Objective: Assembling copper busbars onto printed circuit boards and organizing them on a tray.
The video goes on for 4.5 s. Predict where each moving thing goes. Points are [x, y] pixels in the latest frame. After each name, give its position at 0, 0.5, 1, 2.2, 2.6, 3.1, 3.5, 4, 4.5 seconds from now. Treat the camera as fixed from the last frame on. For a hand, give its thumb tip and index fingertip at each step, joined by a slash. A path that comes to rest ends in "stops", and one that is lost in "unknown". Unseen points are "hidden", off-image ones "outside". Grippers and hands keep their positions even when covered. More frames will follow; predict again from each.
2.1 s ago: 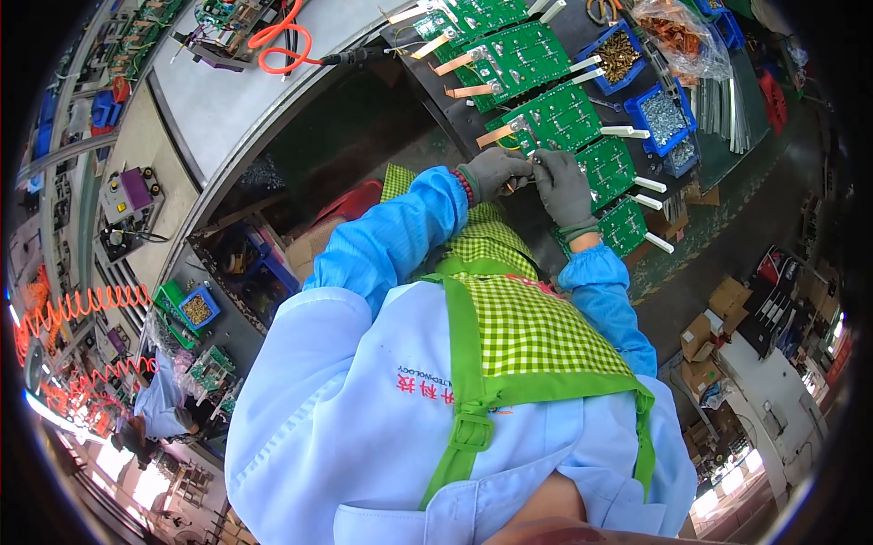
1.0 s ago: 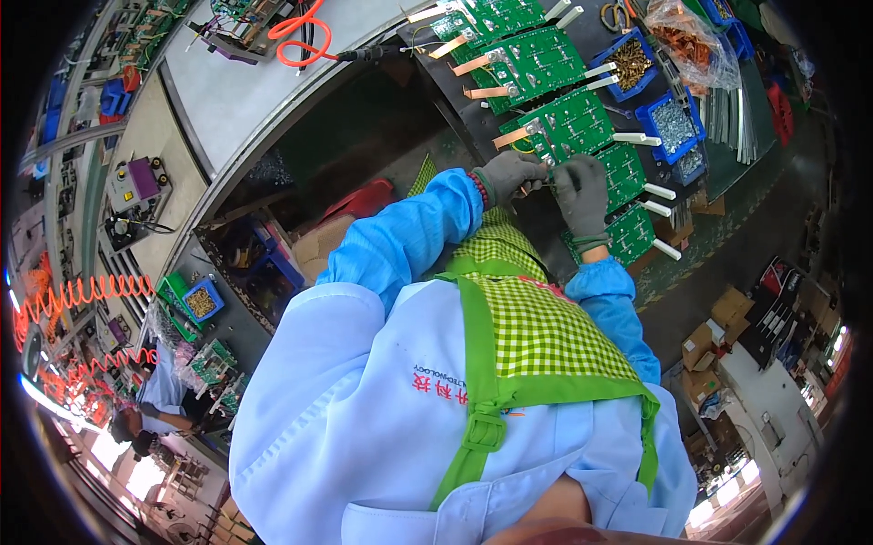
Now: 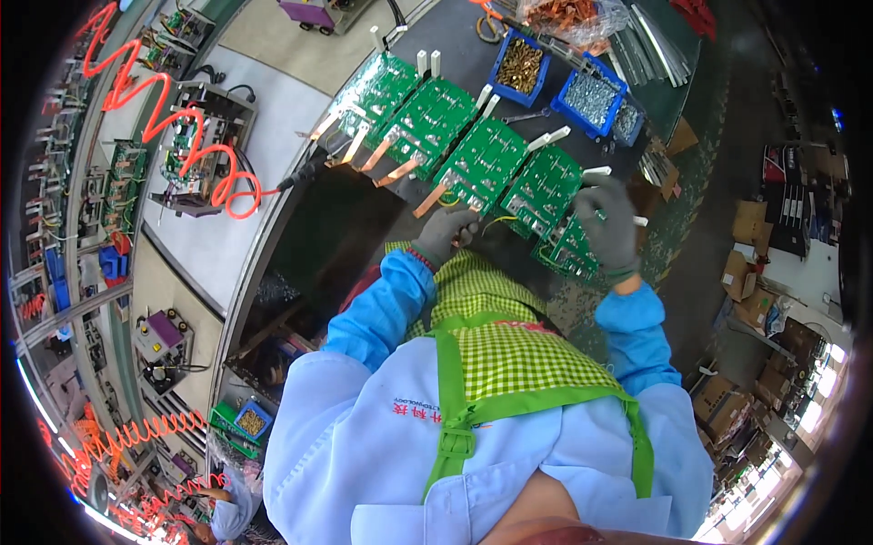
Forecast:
bunch of copper busbar strips: hidden hidden hidden [600, 2] [678, 43] [574, 243] [570, 229] [576, 225] [585, 228]
left hand: [471, 214]/[474, 219] [448, 270]/[456, 267] [485, 276]/[488, 272] [475, 266]/[480, 264] [478, 250]/[482, 252] [486, 217]/[493, 217] [499, 212]/[502, 215] [494, 207]/[501, 214] [493, 202]/[508, 205]
right hand: [580, 201]/[584, 193] [603, 20]/[602, 6] [575, 48]/[574, 44] outside [684, 45]/[683, 40] [582, 239]/[575, 232] [573, 241]/[568, 215] [583, 238]/[585, 219] [511, 250]/[509, 240]

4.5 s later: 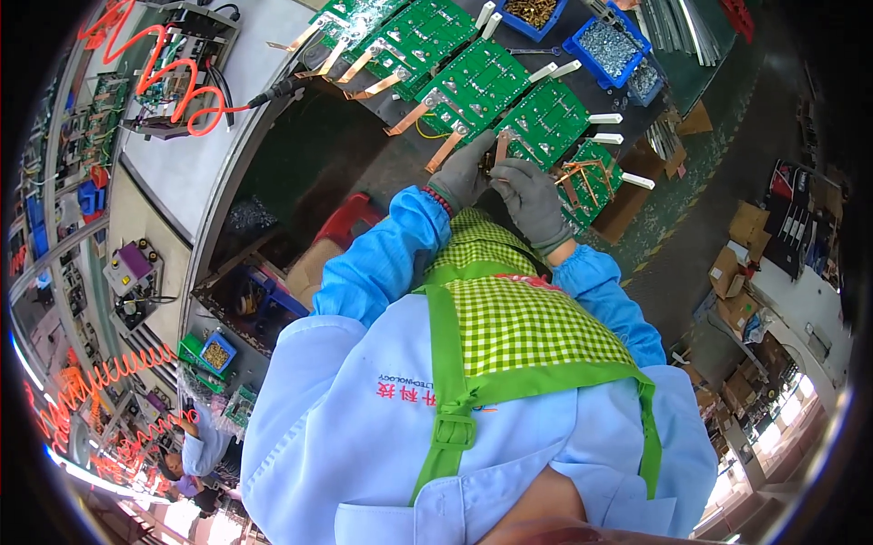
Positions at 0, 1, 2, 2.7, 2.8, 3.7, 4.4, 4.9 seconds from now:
copper busbar strip: [501, 149] [487, 168] [483, 159] [495, 150] [497, 150] [495, 161] hidden hidden
left hand: [486, 133]/[502, 138] [500, 146]/[501, 153] [483, 153]/[483, 160] [494, 152]/[494, 160] [492, 152]/[493, 161] [499, 144]/[500, 148] [498, 146]/[500, 152] [493, 150]/[498, 153]
right hand: [498, 186]/[498, 174] [545, 172]/[542, 145] [633, 71]/[632, 65] [623, 56]/[622, 49] [643, 50]/[646, 45] [511, 131]/[514, 122] [506, 142]/[506, 131] [504, 145]/[505, 138]

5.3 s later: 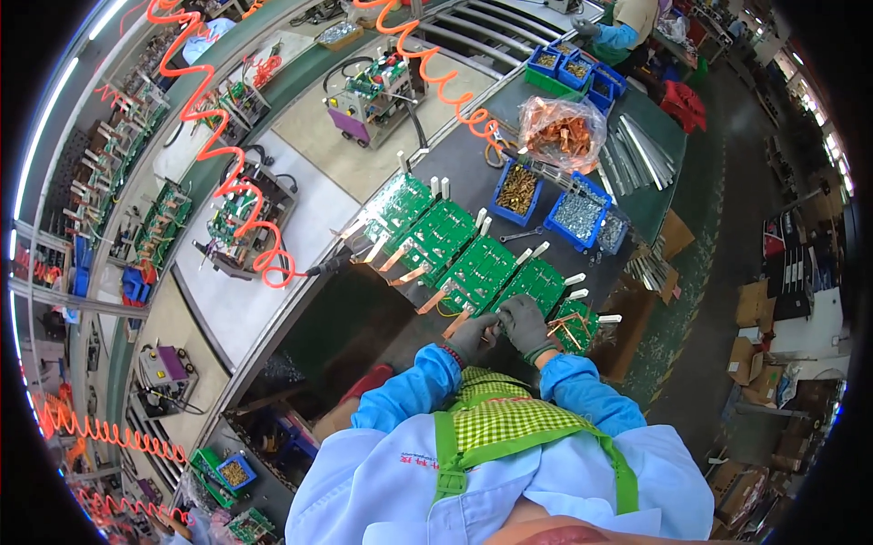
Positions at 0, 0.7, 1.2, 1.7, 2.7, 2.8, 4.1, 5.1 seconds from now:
copper busbar strip: hidden hidden hidden hidden hidden hidden [548, 337] [519, 356]
left hand: [493, 319]/[498, 321] [498, 329]/[502, 328] [494, 334]/[502, 330] [494, 323]/[500, 320] [494, 323]/[499, 321] [496, 321]/[501, 319] [511, 331]/[518, 333] [525, 333]/[527, 337]
right hand: [500, 316]/[503, 310] [503, 317]/[503, 310] [500, 311]/[507, 304] [501, 316]/[502, 310] [503, 319]/[509, 305] [506, 326]/[513, 312] [558, 366]/[555, 358] [517, 367]/[519, 358]

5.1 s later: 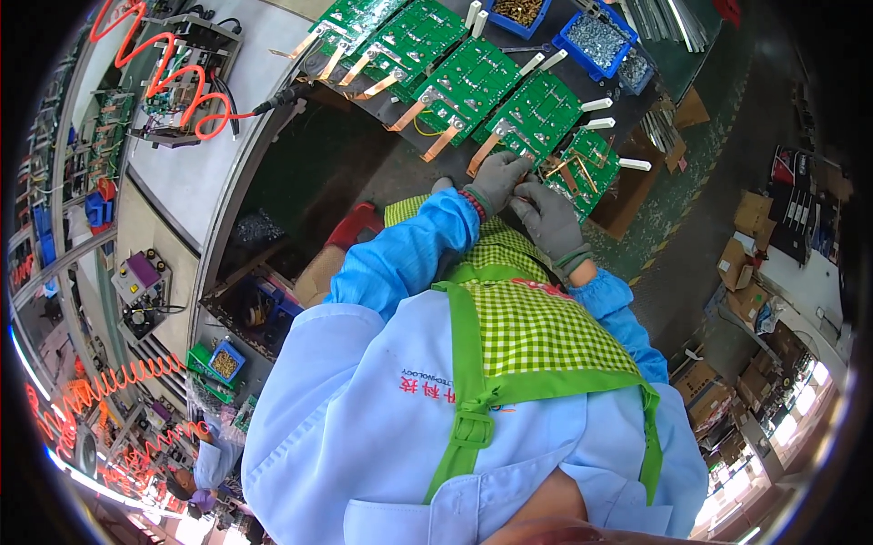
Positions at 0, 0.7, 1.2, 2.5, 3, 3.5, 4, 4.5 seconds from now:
copper busbar strip: [522, 188] [525, 162] [524, 161] hidden hidden hidden [525, 183] hidden
left hand: [530, 161]/[531, 167] [520, 166]/[519, 180] [515, 168]/[518, 177] [518, 167]/[520, 177] [526, 164]/[527, 176] [524, 173]/[522, 172] [530, 171]/[529, 176] [532, 159]/[531, 172]
right hand: [521, 202]/[524, 191] [629, 75]/[626, 67] [626, 80]/[625, 73] [596, 57]/[594, 57] [596, 44]/[588, 40] [575, 121]/[574, 111] [540, 172]/[534, 158] [541, 153]/[542, 146]

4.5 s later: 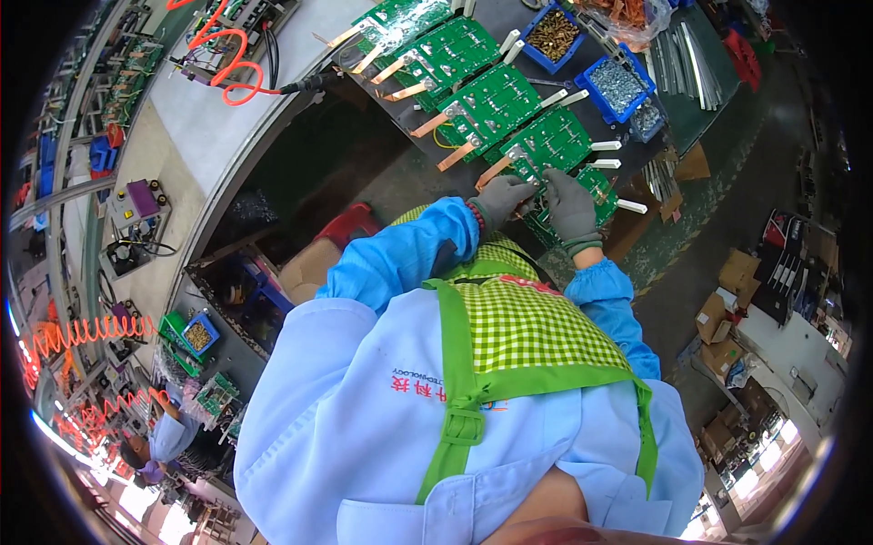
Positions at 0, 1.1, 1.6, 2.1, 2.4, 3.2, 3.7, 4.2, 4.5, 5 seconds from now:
bunch of copper busbar strips: [567, 203] [567, 203] [567, 203] [567, 203] [567, 203] [603, 202] [643, 81] hidden hidden hidden
copper busbar strip: hidden hidden hidden hidden hidden [553, 208] [553, 208] [553, 200] [556, 205] [548, 240]
left hand: [535, 186]/[532, 199] [533, 190]/[533, 198] [528, 207]/[531, 203] [523, 211]/[534, 200] [503, 197]/[511, 199] [529, 206]/[531, 194] [516, 206]/[524, 192] [522, 211]/[528, 197] [495, 243]/[510, 229] [505, 218]/[512, 208]
right hand: [545, 182]/[547, 176] [536, 183]/[542, 177] [533, 182]/[545, 180] [538, 201]/[549, 194] [578, 214]/[593, 207] [604, 212]/[609, 214] [639, 99]/[640, 98] [563, 220]/[569, 208] [552, 215]/[562, 212] [560, 258]/[568, 252]

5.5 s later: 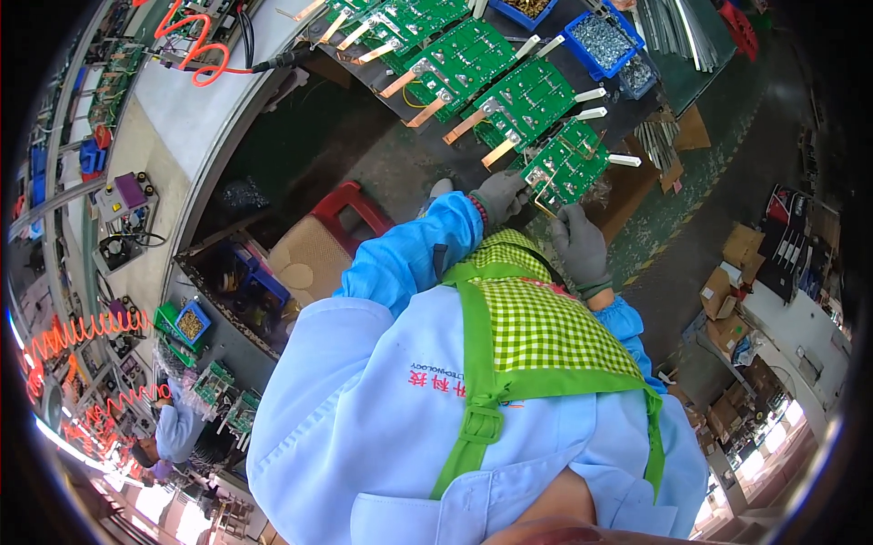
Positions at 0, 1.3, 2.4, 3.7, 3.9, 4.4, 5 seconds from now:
left hand: [527, 184]/[528, 188] [526, 190]/[524, 201] [509, 192]/[507, 199] [530, 180]/[527, 188] [533, 181]/[529, 188] [541, 174]/[536, 187] [541, 177]/[540, 185]
right hand: [556, 223]/[563, 217] [650, 106]/[656, 96] [602, 52]/[598, 48] [532, 178]/[535, 170] [534, 175]/[537, 168] [543, 174]/[544, 168] [542, 173]/[542, 166]

